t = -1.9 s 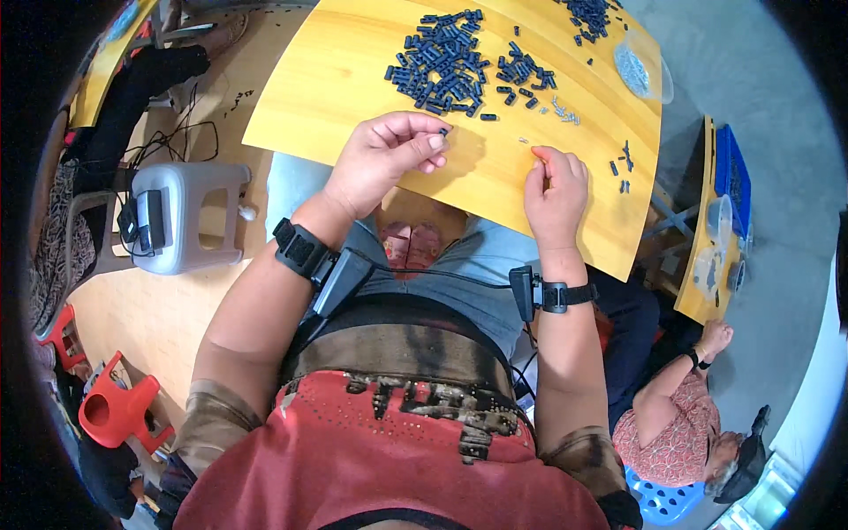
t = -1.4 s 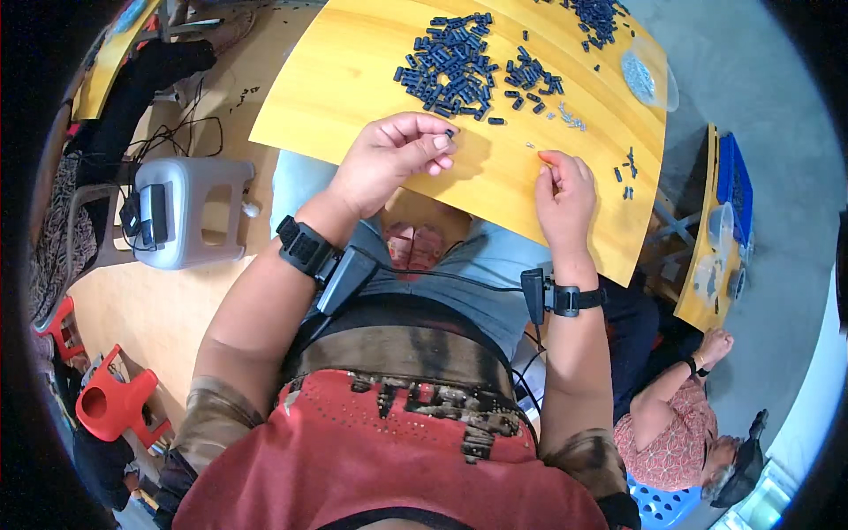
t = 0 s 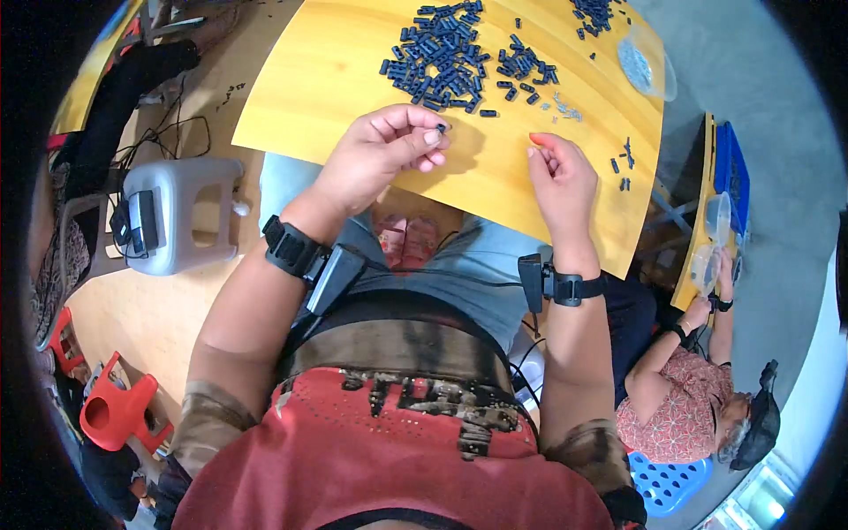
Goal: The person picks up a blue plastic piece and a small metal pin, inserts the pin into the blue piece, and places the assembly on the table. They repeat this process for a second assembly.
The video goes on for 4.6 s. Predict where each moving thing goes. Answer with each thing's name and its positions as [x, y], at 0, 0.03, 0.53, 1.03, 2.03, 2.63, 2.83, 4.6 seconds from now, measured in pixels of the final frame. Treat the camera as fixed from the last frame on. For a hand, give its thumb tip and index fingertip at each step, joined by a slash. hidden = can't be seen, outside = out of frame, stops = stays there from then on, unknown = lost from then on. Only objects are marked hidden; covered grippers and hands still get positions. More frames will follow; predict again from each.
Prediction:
right hand: [532, 155]/[535, 144] [534, 156]/[537, 146] [567, 133]/[571, 130] [569, 148]/[572, 143] [569, 154]/[569, 144] [561, 159]/[566, 139] [562, 157]/[566, 138] [523, 142]/[524, 139]

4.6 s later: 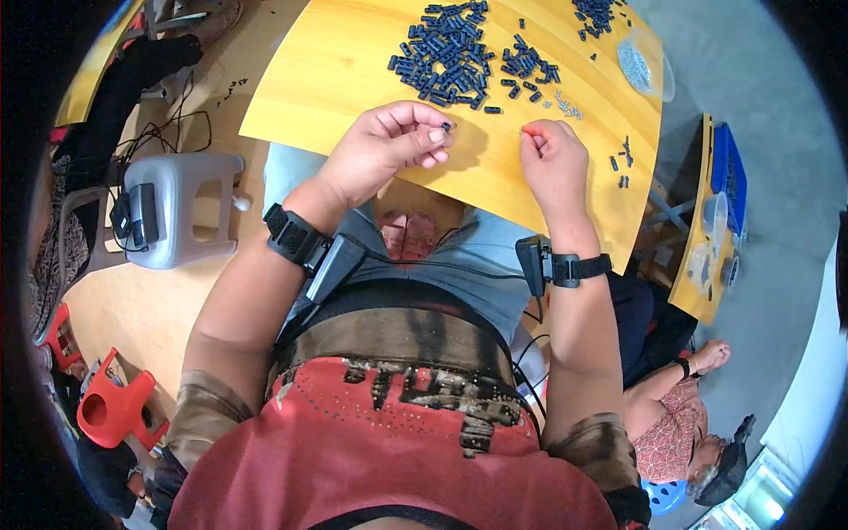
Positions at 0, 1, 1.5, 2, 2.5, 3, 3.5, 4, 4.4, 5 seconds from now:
small dark blue plastic piece: hidden [474, 174] [472, 178] [471, 183] [465, 199] [471, 181] [477, 181] [482, 186] [478, 178] [476, 172]
small metal pin: [521, 131] [480, 179] [478, 183] [476, 188] [478, 188] [480, 187] [482, 186] [482, 183] [483, 180] [483, 176]
right hand: [525, 140]/[527, 137] [489, 189]/[492, 181] [487, 194]/[489, 186] [488, 196]/[486, 186] [483, 217]/[474, 204] [484, 187]/[477, 180] [494, 193]/[489, 180] [500, 195]/[487, 173] [499, 186]/[486, 161] [496, 174]/[492, 150]

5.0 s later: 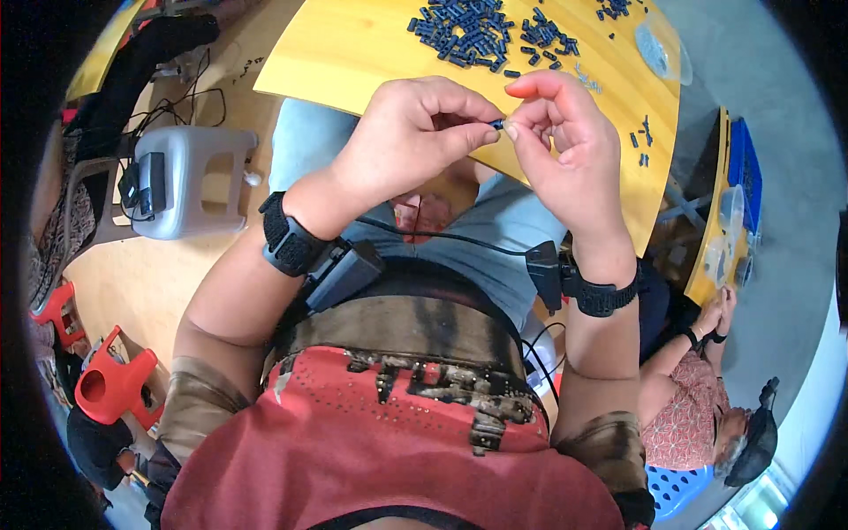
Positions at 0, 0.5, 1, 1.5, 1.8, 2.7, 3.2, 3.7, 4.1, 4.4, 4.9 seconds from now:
small dark blue plastic piece: [497, 125] [510, 139] [495, 124] [495, 127] [499, 134] [492, 111] [494, 111] [491, 122] [487, 126] [482, 131] [477, 126]
left hand: [485, 140]/[487, 128] [492, 147]/[495, 137] [485, 134]/[488, 124] [487, 134]/[491, 127] [485, 142]/[490, 133] [483, 125]/[484, 114] [490, 123]/[494, 115] [486, 134]/[489, 128] [482, 138]/[485, 131] [476, 139]/[478, 135] [474, 135]/[476, 128]
right hand: [517, 125]/[514, 99] [520, 133]/[516, 97] [522, 123]/[523, 92] [511, 127]/[505, 96] [516, 137]/[505, 107] [501, 111]/[507, 107] [505, 110]/[510, 108] [501, 121]/[506, 121] [495, 124]/[501, 124] [489, 131]/[493, 129] [483, 123]/[486, 123]

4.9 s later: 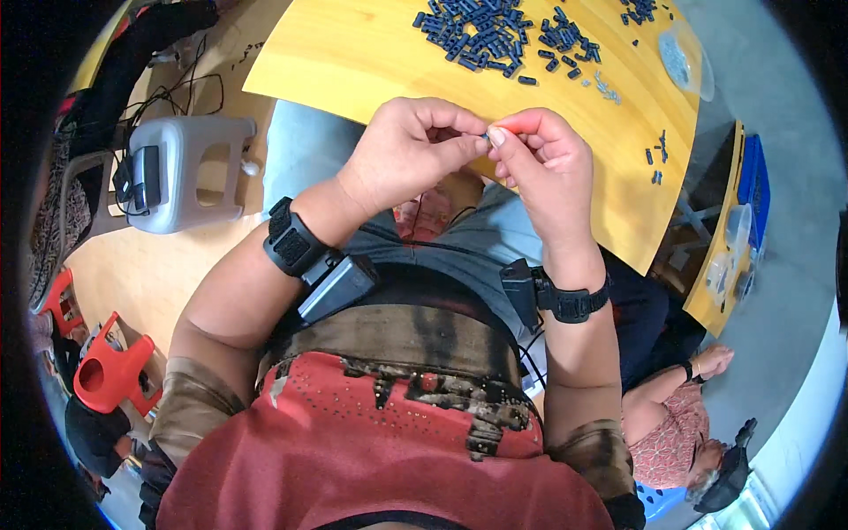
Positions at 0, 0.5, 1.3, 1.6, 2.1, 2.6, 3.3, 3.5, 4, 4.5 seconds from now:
small dark blue plastic piece: [485, 136] [485, 129] [482, 127] [482, 128] [479, 138] [483, 120] [448, 73] [425, 66] [433, 76] [496, 122]
left hand: [482, 148]/[484, 138] [478, 139]/[482, 134] [477, 140]/[480, 133] [479, 141]/[482, 134] [476, 148]/[478, 142] [472, 128]/[478, 122] [444, 88]/[452, 81] [417, 76]/[425, 69] [420, 86]/[430, 76] [481, 134]/[497, 120]
right hand: [492, 135]/[496, 134] [491, 127]/[495, 127] [489, 127]/[495, 129] [489, 128]/[495, 130] [485, 145]/[489, 145] [487, 139]/[489, 137] [516, 119]/[516, 120] [483, 92]/[482, 89] [496, 111]/[500, 106] [552, 135]/[548, 117]

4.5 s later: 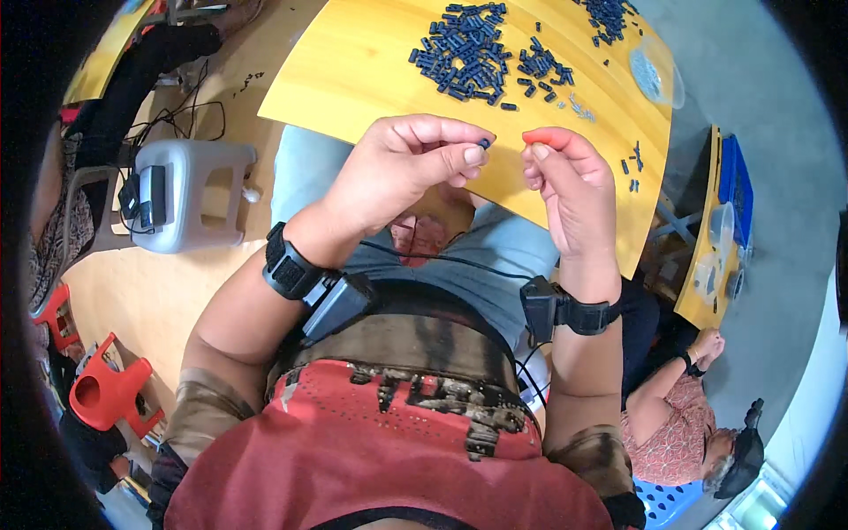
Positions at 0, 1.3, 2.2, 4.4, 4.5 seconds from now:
small dark blue plastic piece: [484, 143] hidden hidden [406, 73] [406, 73]
left hand: [471, 153]/[484, 141] [468, 166]/[476, 164] [466, 148]/[468, 158] [399, 81]/[404, 80] [399, 81]/[404, 80]
right hand: [532, 152]/[528, 137] [474, 191]/[479, 155] [476, 175]/[477, 143] [541, 68]/[540, 72] [541, 68]/[541, 72]

